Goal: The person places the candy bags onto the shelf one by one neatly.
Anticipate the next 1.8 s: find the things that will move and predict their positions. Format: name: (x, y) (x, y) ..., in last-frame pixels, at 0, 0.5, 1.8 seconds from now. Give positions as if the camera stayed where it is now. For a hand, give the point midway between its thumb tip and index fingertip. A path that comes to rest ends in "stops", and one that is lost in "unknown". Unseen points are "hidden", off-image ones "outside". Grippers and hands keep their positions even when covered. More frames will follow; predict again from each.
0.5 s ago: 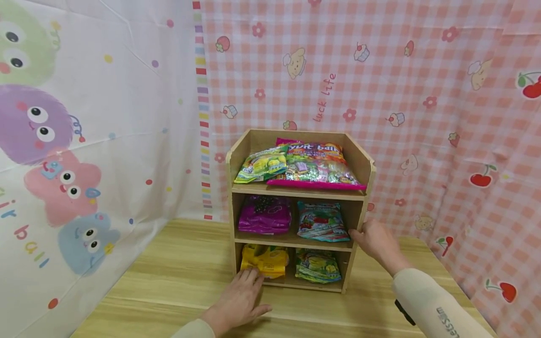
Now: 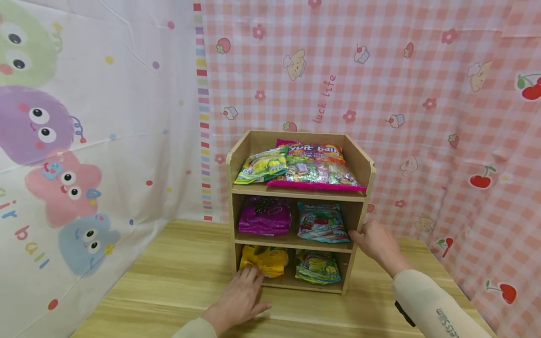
left hand: (267, 283) (270, 284) (248, 282)

